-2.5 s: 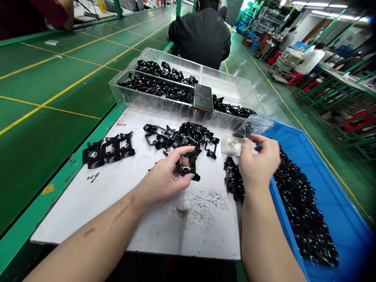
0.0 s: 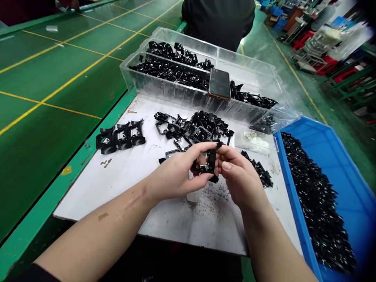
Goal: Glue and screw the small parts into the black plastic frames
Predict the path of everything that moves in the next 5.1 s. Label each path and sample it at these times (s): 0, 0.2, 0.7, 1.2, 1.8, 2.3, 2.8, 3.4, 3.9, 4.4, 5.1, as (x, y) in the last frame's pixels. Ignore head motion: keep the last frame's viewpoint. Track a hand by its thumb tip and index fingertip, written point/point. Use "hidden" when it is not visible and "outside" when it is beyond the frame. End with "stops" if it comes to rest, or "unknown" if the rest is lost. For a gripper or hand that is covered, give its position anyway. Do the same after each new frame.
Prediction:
black plastic frame: (207, 161) (201, 158) (202, 161) (201, 160) (205, 165) (203, 163) (205, 164) (202, 161) (196, 157) (193, 162) (206, 160)
left hand: (207, 176)/(216, 147) (204, 170)/(211, 137) (203, 172)/(217, 142) (203, 171)/(213, 140) (205, 176)/(215, 147) (204, 174)/(216, 147) (205, 175)/(217, 148) (204, 172)/(216, 143) (207, 173)/(209, 133) (203, 170)/(210, 133) (210, 177)/(220, 144)
right hand: (217, 163)/(211, 153) (211, 168)/(207, 159) (208, 171)/(207, 164) (210, 169)/(206, 160) (211, 163)/(211, 165) (208, 174)/(208, 162) (213, 163)/(210, 164) (222, 158)/(215, 147) (227, 156)/(227, 152) (229, 160)/(226, 158) (215, 162)/(212, 163)

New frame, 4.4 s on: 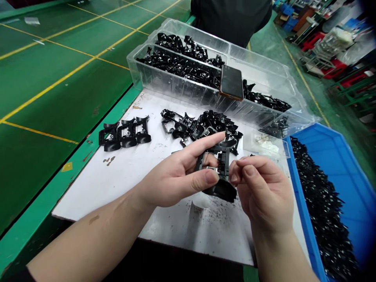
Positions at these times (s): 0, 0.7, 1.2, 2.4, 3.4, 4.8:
black plastic frame: (217, 172) (221, 166) (217, 165) (102, 134) (106, 135) (106, 135)
black plastic frame: hidden hidden hidden (187, 166) (187, 169) (234, 175)
left hand: (221, 178)/(225, 136) (222, 183)/(235, 148) (221, 181)/(233, 149) (111, 134)/(109, 119) (194, 166)/(193, 158) (225, 171)/(242, 180)
right hand: (245, 166)/(241, 164) (228, 167)/(224, 168) (227, 168)/(220, 167) (234, 158)/(220, 149) (243, 157)/(241, 156) (236, 157)/(231, 168)

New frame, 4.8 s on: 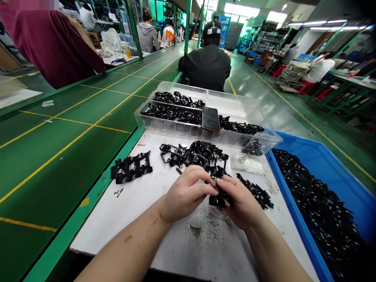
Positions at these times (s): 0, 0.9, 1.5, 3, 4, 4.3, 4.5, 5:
black plastic frame: (217, 193) (214, 190) (210, 179) (211, 175) (206, 171) stops
left hand: (210, 190)/(220, 196) (212, 188)/(211, 173) (208, 176)/(202, 171) (212, 181)/(202, 163) (207, 172)/(198, 159) stops
right hand: (217, 178)/(218, 187) (211, 185)/(215, 196) (230, 183)/(225, 174) (224, 181)/(225, 185) (273, 134)/(263, 134) (277, 135)/(271, 131) (273, 140)/(270, 136) (271, 141)/(271, 141)

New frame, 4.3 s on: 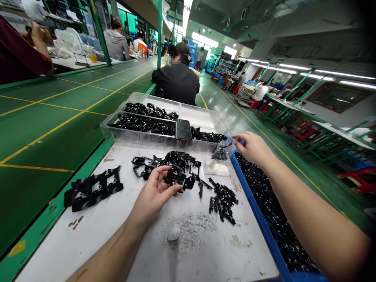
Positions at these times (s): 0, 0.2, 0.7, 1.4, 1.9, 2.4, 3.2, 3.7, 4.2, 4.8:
black plastic frame: (179, 180) (180, 179) (178, 179) (176, 177) (179, 180) (180, 180) (184, 182) (184, 183) (185, 189) (185, 190)
small black plastic strip: hidden hidden hidden hidden (198, 178) (200, 182) (204, 180) (203, 184) (192, 190) (187, 187)
left hand: (180, 181)/(171, 169) (181, 181)/(172, 169) (180, 181)/(170, 168) (173, 175)/(168, 168) (176, 181)/(170, 174) (176, 182)/(172, 171) (179, 187)/(177, 175) (180, 187)/(178, 174) (183, 193)/(182, 176) (180, 189)/(179, 181)
right hand: (234, 143)/(231, 140) (232, 147)/(231, 144) (231, 148)/(232, 148) (196, 180)/(194, 169) (198, 181)/(205, 178) (196, 185)/(196, 178) (206, 187)/(205, 178) (198, 188)/(197, 178) (190, 190)/(190, 187) (187, 193)/(189, 186)

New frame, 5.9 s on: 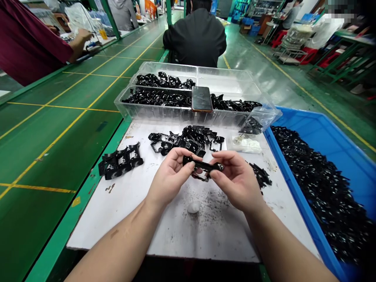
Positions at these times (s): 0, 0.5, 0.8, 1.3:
black plastic frame: (202, 168) (202, 179) (213, 161) (203, 167)
left hand: (196, 162)/(191, 157) (202, 166)/(201, 159) (200, 166)/(201, 152) (206, 181)/(206, 150)
right hand: (211, 173)/(212, 157) (211, 174)/(200, 177) (211, 164)/(212, 160) (202, 167)/(201, 163)

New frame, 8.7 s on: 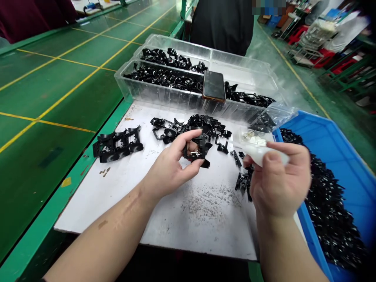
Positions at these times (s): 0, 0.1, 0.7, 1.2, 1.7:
black plastic frame: (197, 149) (192, 142) (193, 143) (199, 152) (203, 157)
small white glue bottle: (263, 154) (244, 156) (198, 190) stops
left hand: (198, 160)/(199, 131) (193, 152)/(190, 125) (193, 150)/(189, 127) (201, 160)/(204, 138) (203, 168)/(209, 143)
right hand: (260, 152)/(263, 150) (244, 157)/(253, 157) (210, 186)/(203, 172) (252, 132)/(251, 131) (253, 160)/(262, 155)

